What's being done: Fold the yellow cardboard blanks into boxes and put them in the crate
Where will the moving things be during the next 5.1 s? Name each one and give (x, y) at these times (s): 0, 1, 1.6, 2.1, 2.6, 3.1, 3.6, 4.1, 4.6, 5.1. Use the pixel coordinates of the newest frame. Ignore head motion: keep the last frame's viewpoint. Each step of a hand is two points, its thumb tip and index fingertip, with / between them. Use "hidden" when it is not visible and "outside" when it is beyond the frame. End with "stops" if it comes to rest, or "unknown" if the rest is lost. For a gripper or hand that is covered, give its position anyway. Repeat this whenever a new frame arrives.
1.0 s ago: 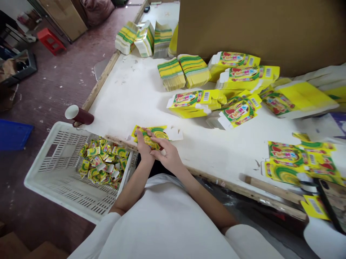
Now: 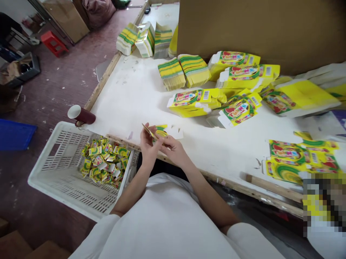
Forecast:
yellow cardboard box blank: (151, 133) (160, 139) (165, 142) (158, 135) (152, 136) hidden hidden hidden hidden hidden
yellow cardboard box blank: (163, 131) (163, 131) (163, 131) (161, 132) (159, 133) (158, 133) (151, 137) (144, 136) (151, 138) (151, 139)
left hand: (163, 139)/(149, 125) (164, 153)/(156, 127) (165, 154)/(165, 141) (158, 139)/(146, 128) (130, 130)/(139, 128) (80, 152)/(68, 152) (144, 134)/(153, 126) (127, 132)/(146, 124) (137, 141)/(156, 129) (132, 129)/(146, 128)
right hand: (157, 145)/(155, 136) (168, 143)/(163, 137) (166, 138)/(158, 132) (166, 139)/(167, 125) (158, 146)/(157, 137) (163, 138)/(162, 130) (157, 150)/(158, 135) (158, 143)/(160, 144) (156, 149)/(159, 142) (153, 150)/(152, 138)

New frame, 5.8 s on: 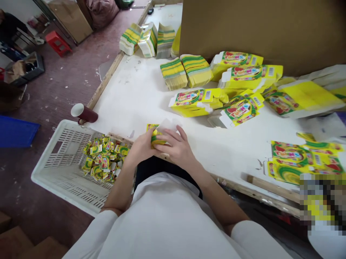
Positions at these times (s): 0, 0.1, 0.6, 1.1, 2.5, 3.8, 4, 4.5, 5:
yellow cardboard box blank: (162, 135) (163, 134) (168, 139) (156, 134) hidden hidden hidden hidden hidden
yellow cardboard box blank: (161, 127) (161, 127) (161, 127) hidden (159, 132) (152, 128) (153, 130) (160, 134) (165, 138)
left hand: (161, 149)/(156, 128) (161, 147)/(158, 130) (165, 151)/(167, 137) (155, 135)/(142, 122) (106, 140)/(100, 140) (141, 128)/(150, 126) (150, 128)/(153, 131) (163, 145)/(161, 125) (166, 149)/(167, 135)
right hand: (163, 146)/(155, 143) (164, 144)/(168, 125) (170, 136)/(159, 128) (168, 133)/(167, 121) (167, 139)/(165, 130) (162, 137)/(159, 131) (164, 134)/(162, 136) (167, 141)/(172, 121) (167, 137)/(164, 123)

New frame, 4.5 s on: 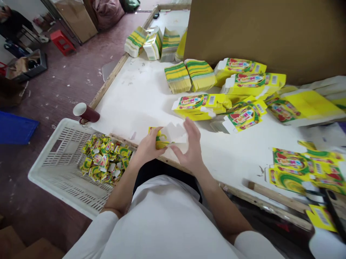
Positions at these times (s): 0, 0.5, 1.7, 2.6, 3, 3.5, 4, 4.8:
yellow cardboard box blank: (165, 137) (169, 142) (156, 137) hidden hidden hidden hidden hidden
yellow cardboard box blank: hidden (159, 130) hidden (158, 136) (155, 137) (150, 139) (160, 134) (170, 145)
left hand: (165, 147)/(164, 127) (168, 151)/(170, 137) (135, 129)/(145, 128) (150, 135)/(154, 126) (143, 129)/(154, 126) (131, 129)/(147, 131) (151, 131)/(151, 128) (169, 156)/(170, 135)
right hand: (170, 143)/(176, 123) (170, 140)/(167, 125) (160, 147)/(163, 129) (163, 146)/(166, 132) (156, 148)/(161, 126) (151, 153)/(149, 138) (167, 137)/(162, 136) (165, 142)/(158, 132)

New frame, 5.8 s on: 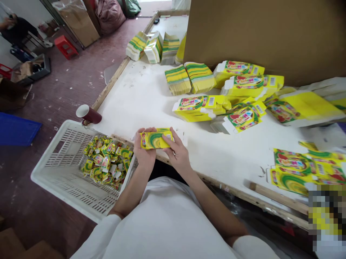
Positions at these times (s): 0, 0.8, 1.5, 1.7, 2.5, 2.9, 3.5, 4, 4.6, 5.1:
yellow cardboard box blank: hidden (163, 136) (156, 137) (152, 134) (154, 138) (155, 137) (153, 138) (163, 135) (165, 132) (174, 146)
left hand: (139, 132)/(145, 131) (104, 139)/(98, 140) (149, 134)/(151, 127) (142, 130)/(148, 124) (143, 135)/(150, 130) (144, 134)/(153, 131) (145, 130)/(153, 131) (160, 133)/(159, 131) (158, 136)/(144, 119) (176, 156)/(175, 135)
right hand: (164, 146)/(162, 135) (166, 143)/(167, 132) (164, 147)/(159, 139) (165, 144)/(163, 135) (160, 146)/(164, 143) (157, 146)/(163, 146) (158, 151)/(161, 142) (166, 140)/(168, 140) (176, 139)/(169, 138) (171, 139)/(164, 131)

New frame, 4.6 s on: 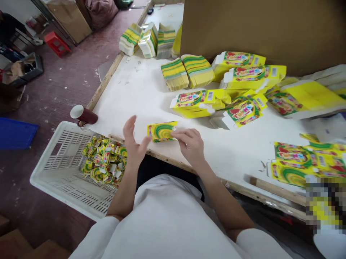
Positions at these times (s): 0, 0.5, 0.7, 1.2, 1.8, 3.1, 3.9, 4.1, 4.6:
yellow cardboard box blank: (162, 132) (172, 145) (170, 141) (165, 134) (160, 138) hidden hidden hidden hidden
yellow cardboard box blank: (161, 132) (161, 132) (161, 132) hidden hidden (157, 136) (155, 136) (152, 137) (148, 139)
left hand: (155, 136)/(141, 118) (175, 155)/(173, 134) (172, 152)/(171, 139) (169, 141)/(150, 124) (145, 128)/(145, 129) (153, 137)/(149, 131) (146, 134)/(149, 125) (141, 132)/(151, 126) (139, 131)/(148, 132)
right hand: (174, 137)/(168, 137) (169, 138)/(162, 130) (171, 138)/(164, 129) (176, 134)/(177, 120) (164, 148)/(160, 140) (166, 144)/(162, 135) (160, 143)/(168, 128) (159, 145)/(165, 130) (153, 153)/(153, 134)

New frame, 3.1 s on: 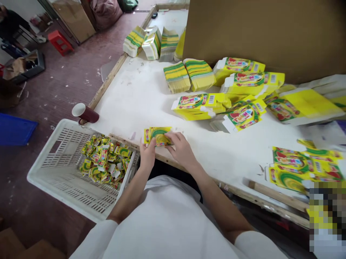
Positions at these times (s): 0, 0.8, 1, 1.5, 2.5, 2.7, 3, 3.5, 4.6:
yellow cardboard box blank: (158, 136) (156, 136) (154, 137) (150, 140) (160, 134) (161, 132) (164, 139) (170, 143) (161, 137)
left hand: (154, 137)/(150, 131) (148, 134)/(150, 126) (142, 132)/(152, 126) (141, 131)/(150, 132) (158, 135)/(158, 134) (150, 135)/(142, 126) (166, 150)/(162, 128) (169, 154)/(169, 141) (145, 129)/(146, 130)
right hand: (167, 145)/(163, 136) (161, 143)/(169, 129) (160, 145)/(166, 131) (154, 153)/(154, 134) (164, 140)/(161, 139) (172, 139)/(165, 133) (170, 144)/(163, 137) (166, 144)/(159, 135) (163, 148)/(163, 141)

